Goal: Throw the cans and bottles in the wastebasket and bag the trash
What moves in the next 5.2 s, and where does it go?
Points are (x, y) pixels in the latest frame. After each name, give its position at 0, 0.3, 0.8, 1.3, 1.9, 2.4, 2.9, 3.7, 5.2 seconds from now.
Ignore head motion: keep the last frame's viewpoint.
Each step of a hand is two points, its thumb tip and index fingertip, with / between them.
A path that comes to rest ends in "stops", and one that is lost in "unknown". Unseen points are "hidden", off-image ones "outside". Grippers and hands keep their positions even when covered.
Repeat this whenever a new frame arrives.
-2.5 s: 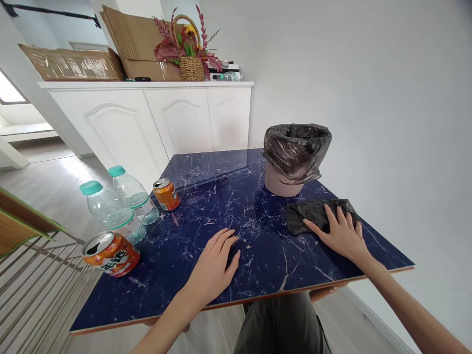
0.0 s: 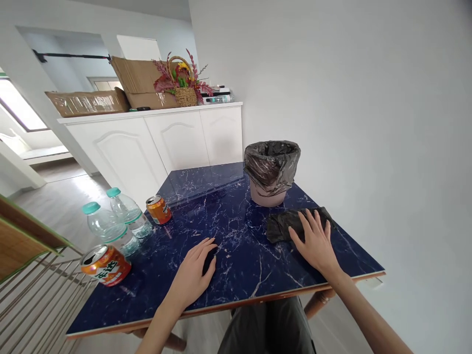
mauve plastic wastebasket: (270, 179) (270, 179) (270, 179) (270, 179) (270, 179) (269, 182) (228, 210) (220, 227) (219, 227)
black trash bag liner: (271, 165) (271, 165) (271, 165) (271, 165) (271, 165) (268, 170) (227, 195) (220, 216) (225, 220)
clear bottle with teal cap: (130, 214) (130, 214) (130, 214) (130, 214) (130, 214) (130, 214) (130, 214) (130, 214) (96, 126)
left hand: (215, 259)/(219, 248) (214, 256)/(216, 244) (216, 254)/(217, 243) (215, 257)/(217, 247) (209, 263)/(214, 251) (208, 264)/(213, 252) (206, 258)/(209, 250) (179, 238)/(181, 256) (60, 110)/(46, 92)
right hand: (292, 229)/(298, 214) (287, 240)/(281, 226) (286, 242)/(278, 229) (287, 244)/(281, 233) (277, 180)/(275, 166) (259, 165)/(265, 166) (226, 200)/(230, 201) (245, 232)/(250, 199) (267, 256)/(261, 259)

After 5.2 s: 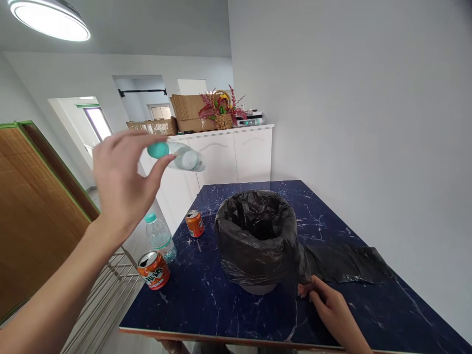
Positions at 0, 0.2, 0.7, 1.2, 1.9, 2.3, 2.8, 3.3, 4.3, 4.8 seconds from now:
black trash bag liner: (258, 239) (259, 239) (258, 241) (258, 242) (261, 242) (263, 241) (265, 241) (261, 243) (269, 239) (266, 245)
clear bottle with teal cap: (179, 156) (216, 169) (248, 209) (243, 218) hidden hidden hidden hidden hidden hidden
clear bottle with teal cap: (160, 238) (160, 238) (160, 238) (160, 238) (160, 238) (160, 238) (162, 239) (187, 239) (260, 237) (251, 240)
left hand: (172, 153)/(162, 139) (205, 154)/(191, 132) (253, 206)/(253, 195) (247, 222)/(250, 219) (242, 219)/(236, 195) (205, 195)/(213, 204) (161, 219)/(156, 214) unknown
right hand: (307, 289)/(299, 290) (307, 288)/(300, 290) (307, 289)/(301, 290) (307, 287)/(300, 290) (307, 290)/(301, 291) (306, 289)/(301, 291) (306, 291)/(302, 291) (305, 287)/(300, 290) (303, 286)/(298, 288) (306, 286)/(297, 281)

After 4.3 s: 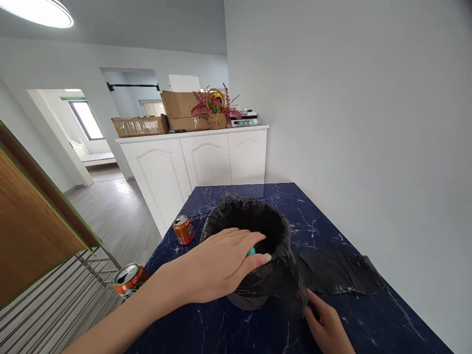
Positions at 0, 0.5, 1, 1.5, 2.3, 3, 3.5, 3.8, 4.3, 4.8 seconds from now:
black trash bag liner: (262, 248) (258, 254) (259, 254) (260, 255) (263, 255) (265, 258) (263, 257) (265, 257) stops
clear bottle with teal cap: (251, 253) (232, 260) stops
orange soda can: (184, 230) (184, 230) (186, 233) (190, 243) (173, 278) (250, 229) (251, 238) stops
orange soda can: (131, 282) (131, 282) (131, 282) (131, 282) (131, 282) (131, 282) (131, 282) (133, 287) (154, 282) (174, 290)
left hand: (266, 258)/(268, 241) (186, 208)/(186, 200) (196, 225)/(189, 218) (195, 235)/(193, 232) (173, 264)/(168, 265) (218, 203)/(224, 194) (136, 262)/(114, 249) (146, 263)/(119, 257) (173, 277)/(158, 276) (189, 293)/(179, 282)
right hand: (297, 302)/(291, 304) (299, 302)/(290, 295) (298, 302)/(291, 296) (299, 303)/(299, 312) (301, 308)/(307, 323) (305, 304)/(296, 301) (304, 305)/(297, 306) (303, 304)/(297, 301) (304, 309)/(299, 308) (305, 309)/(307, 320)

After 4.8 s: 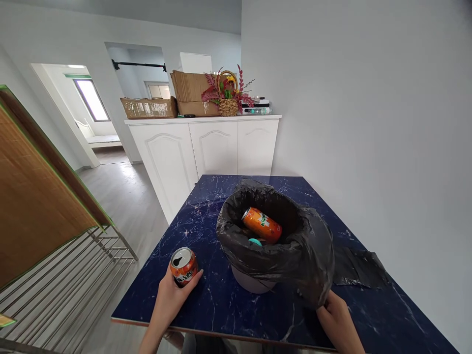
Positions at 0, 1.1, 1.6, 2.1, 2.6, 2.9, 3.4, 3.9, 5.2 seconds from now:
black trash bag liner: (274, 246) (277, 247) (272, 246) (271, 247) (273, 246) (268, 244) (267, 244) (268, 244) (268, 236)
orange soda can: (184, 267) (185, 268) (182, 265) (204, 195) (258, 208) (277, 217) stops
left hand: (200, 271)/(189, 261) (200, 273)/(190, 262) (196, 268)/(184, 255) (234, 212)/(207, 185) (282, 215)/(257, 184) (245, 194)/(235, 183) (204, 235)/(196, 229) (203, 260)/(200, 243) (211, 225)/(229, 253)
right hand: (310, 292)/(311, 303) (309, 290)/(303, 291) (311, 290)/(304, 293) (311, 289)/(303, 292) stops

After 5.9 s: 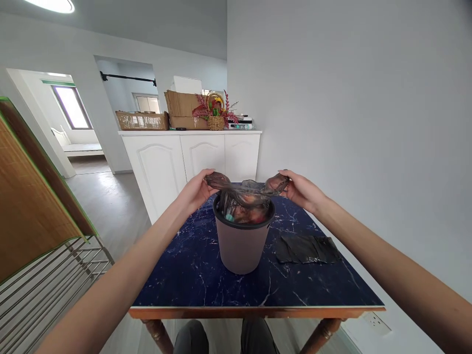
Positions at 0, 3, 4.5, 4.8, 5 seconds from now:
black trash bag liner: (246, 198) (145, 317) (188, 315) stops
right hand: (276, 171)/(276, 177) (257, 278)/(251, 282) (273, 283)/(273, 272) (281, 281)/(280, 288) (285, 280)/(284, 284)

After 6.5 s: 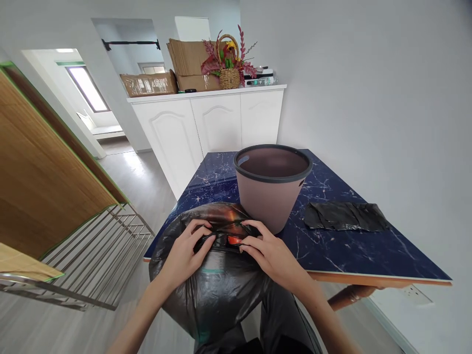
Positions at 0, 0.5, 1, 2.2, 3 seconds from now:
black trash bag liner: (212, 270) (210, 256) (209, 243) (197, 244) hidden
left hand: (212, 237)/(213, 240) (213, 224)/(214, 224) (193, 199)/(193, 212) (182, 198)/(184, 187) (220, 247)/(182, 198)
right hand: (246, 244)/(240, 252) (240, 244)/(238, 250) (238, 212)/(230, 224) (226, 197)/(216, 208) unknown

